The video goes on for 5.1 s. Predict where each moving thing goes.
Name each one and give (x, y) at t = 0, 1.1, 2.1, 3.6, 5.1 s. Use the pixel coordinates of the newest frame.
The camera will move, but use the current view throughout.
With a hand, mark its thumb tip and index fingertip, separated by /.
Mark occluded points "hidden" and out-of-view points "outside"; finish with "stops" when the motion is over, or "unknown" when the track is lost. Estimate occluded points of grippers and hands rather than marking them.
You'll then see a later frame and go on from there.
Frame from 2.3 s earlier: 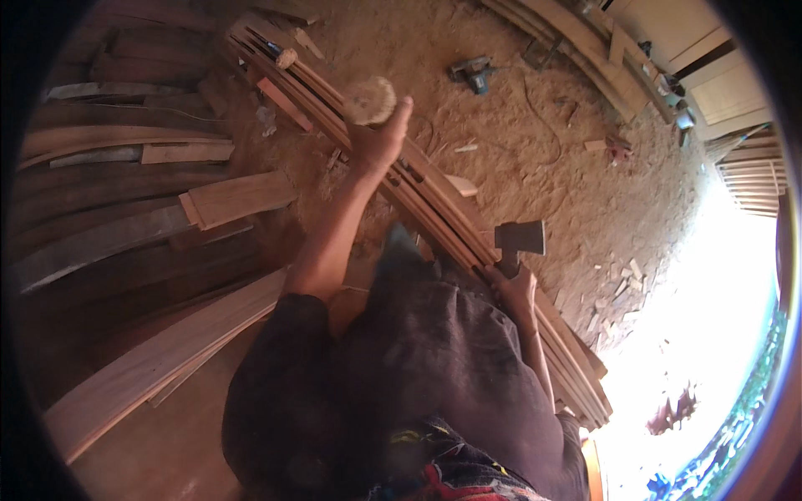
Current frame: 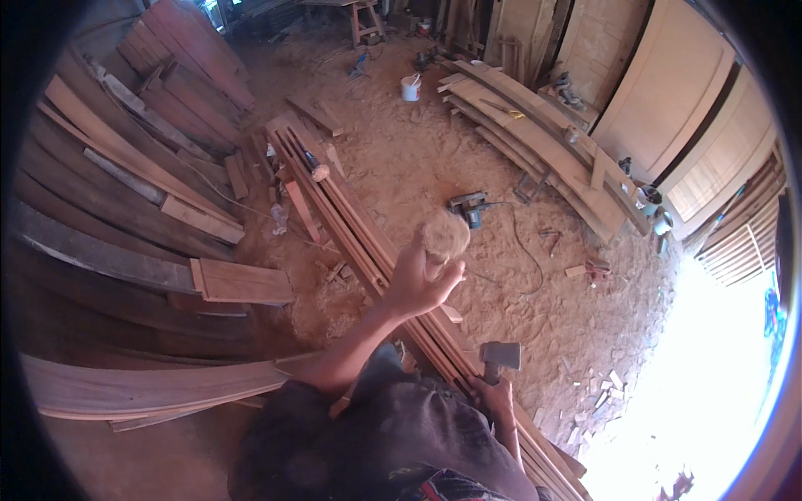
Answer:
long chisel with a frayed wooden handle: (439, 247) (378, 211) (436, 235) (411, 238) (409, 250)
hatchet with a steel head: (496, 364) (493, 367) (562, 293) (448, 216) (484, 385)
left hand: (459, 256)/(456, 240) (400, 168)/(383, 185) (453, 235)/(449, 232) (437, 224)/(434, 219) (431, 246)/(422, 249)
right hand: (471, 379)/(476, 382) (473, 376)/(478, 382) (523, 301)/(537, 300) (471, 252)/(486, 240) (474, 410)/(487, 391)

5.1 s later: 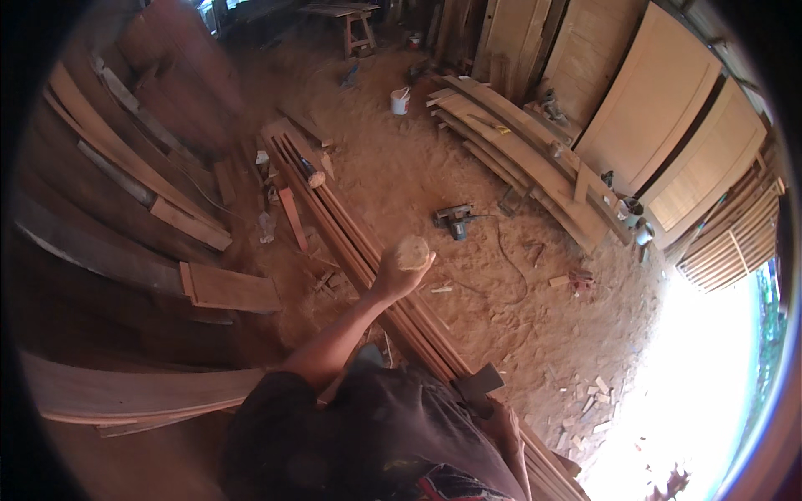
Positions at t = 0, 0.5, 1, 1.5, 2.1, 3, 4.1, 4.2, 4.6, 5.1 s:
long chisel with a frayed wooden handle: (410, 259) (406, 258) (412, 262) (412, 273) (393, 257) (409, 264) (450, 299) (455, 301) (445, 293) (461, 292)
left hand: (432, 256)/(423, 259) (431, 256)/(420, 261) (433, 266)/(427, 259) (390, 275)/(395, 256) (392, 276)/(393, 260) (390, 275)/(392, 257) (406, 309)/(411, 300) (404, 302)/(406, 300) (383, 264)/(386, 257) (417, 318)/(422, 314)
right hand: (470, 416)/(481, 398) (479, 422)/(493, 408) (481, 307)/(491, 291) (408, 260)/(411, 268) (388, 231)/(391, 245) (434, 236)/(430, 256) (502, 290)/(496, 304) (507, 295)/(500, 308) (522, 300)/(493, 297) (541, 302)/(505, 298)

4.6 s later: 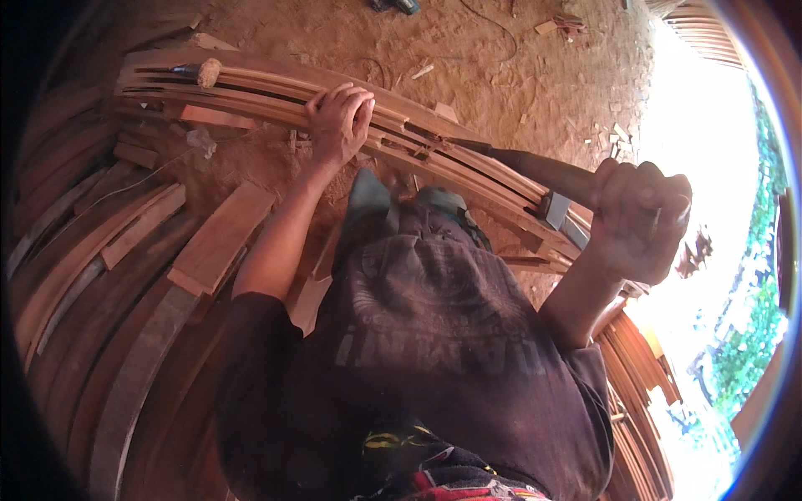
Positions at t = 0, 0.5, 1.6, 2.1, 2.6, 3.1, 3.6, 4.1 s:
long chisel with a frayed wooden handle: (558, 177) (587, 178) (533, 167) (522, 174) (521, 180) (502, 169) (512, 172) (509, 180)
left hand: (372, 103)/(368, 92) (453, 148)/(454, 138) (386, 102)/(376, 98) (388, 100)/(379, 98) (387, 102)/(377, 102) stops
right hand: (679, 210)/(647, 203) (715, 250)/(679, 235) (591, 165)/(581, 177) (560, 176)/(550, 171) (540, 199)/(530, 183) (529, 205)/(527, 187) (520, 195)/(529, 176) (525, 205)/(534, 194)

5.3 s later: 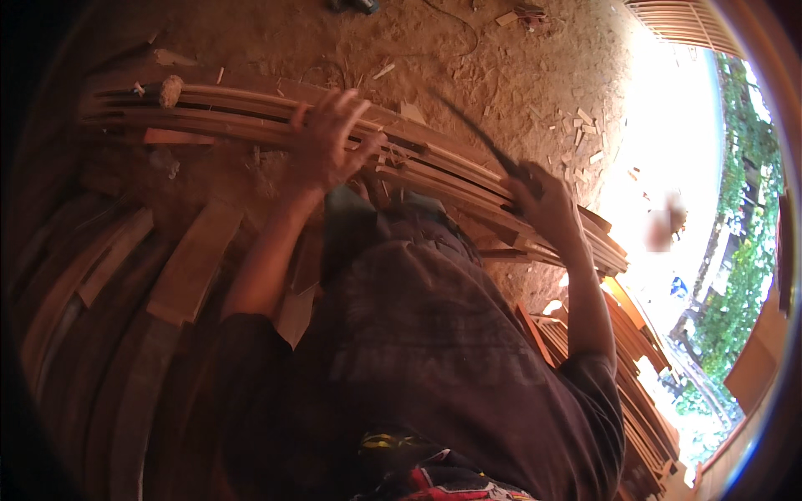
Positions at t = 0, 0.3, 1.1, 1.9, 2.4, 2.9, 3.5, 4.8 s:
long chisel with a frayed wooden handle: (504, 160) (485, 194) (494, 180) (489, 170) (487, 173) (479, 177) (458, 166) (518, 87)
left hand: (376, 131)/(366, 112) (375, 164)/(380, 153) (341, 119)/(338, 113) (340, 119)/(338, 113) (342, 122)/(341, 115) (346, 120)/(343, 113) (342, 118)/(339, 113) (338, 116)/(332, 103)
right hand: (510, 181)/(523, 167) (504, 218)/(509, 193) (514, 204)/(494, 170) (540, 210)/(508, 175) (524, 206)/(506, 173) (516, 201)/(504, 175) (460, 172)/(468, 165) (517, 119)/(511, 115)

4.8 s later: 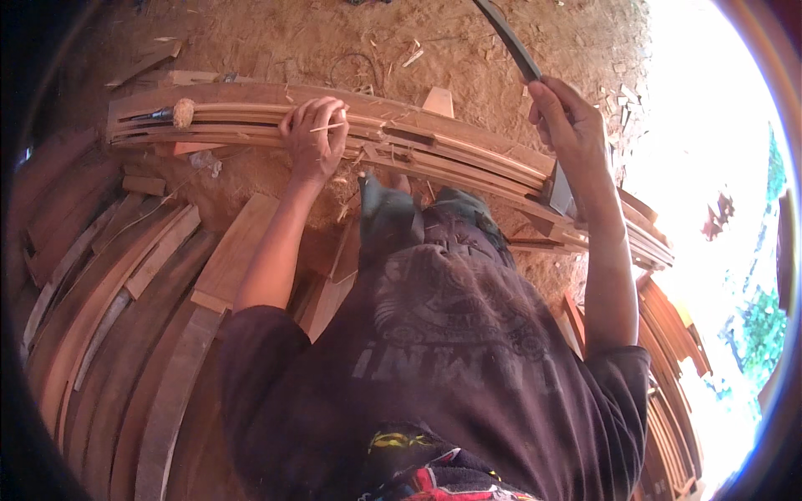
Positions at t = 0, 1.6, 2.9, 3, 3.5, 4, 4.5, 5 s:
long chisel with a frayed wooden handle: (524, 65) hidden (494, 161) (481, 158) (481, 152) (525, 157) (511, 157) (510, 164)
left hand: (346, 114)/(339, 102) (473, 146)/(468, 132) (498, 164)/(490, 150) (496, 157)/(487, 143) (483, 154)/(480, 140) (521, 159)/(526, 145) (515, 170)/(516, 150) (509, 169)/(510, 154)
right hand: (524, 103)/(523, 98) (281, 156)/(309, 136) (507, 191)/(510, 180) (499, 185)/(508, 169) (491, 180)/(493, 162) (557, 198)/(565, 173) (518, 165)/(516, 155) (533, 177)/(537, 165)

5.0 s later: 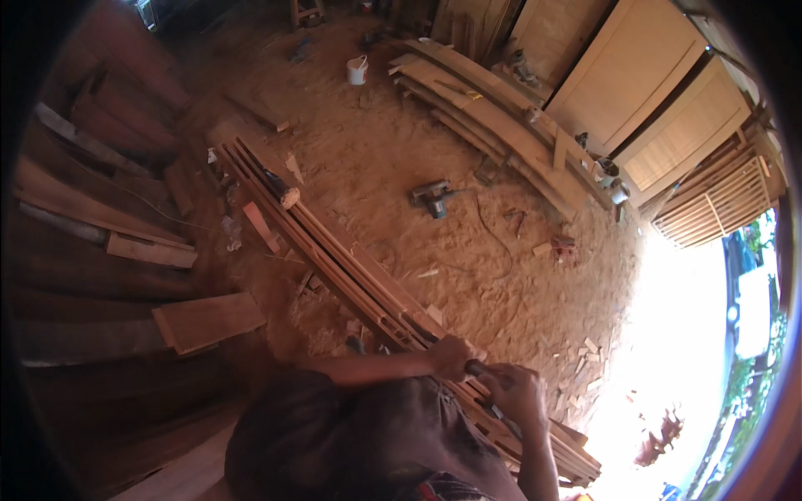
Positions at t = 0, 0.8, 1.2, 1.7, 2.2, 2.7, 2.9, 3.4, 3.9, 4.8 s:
long chisel with a frayed wooden handle: (474, 368) (469, 355) (472, 360) (472, 356) (469, 353) (474, 342) (469, 338) (482, 372) (472, 369) (466, 368)
left hand: (470, 375)/(474, 365) (471, 368)/(471, 357) (479, 369)/(473, 358) (474, 371)/(477, 359) (471, 366)/(476, 358) (477, 355)/(485, 352) (470, 350)/(479, 350) (475, 376)/(478, 372) (465, 372)/(464, 361) (459, 368)/(464, 363)
right hand: (488, 374)/(494, 368) (464, 354)/(472, 356) (472, 350)/(482, 361) (468, 353)/(477, 357) (467, 348)/(474, 350) (459, 335)/(468, 335) (451, 323)/(461, 328) (496, 367)/(497, 370) (475, 385)/(472, 367) (477, 388)/(479, 371)

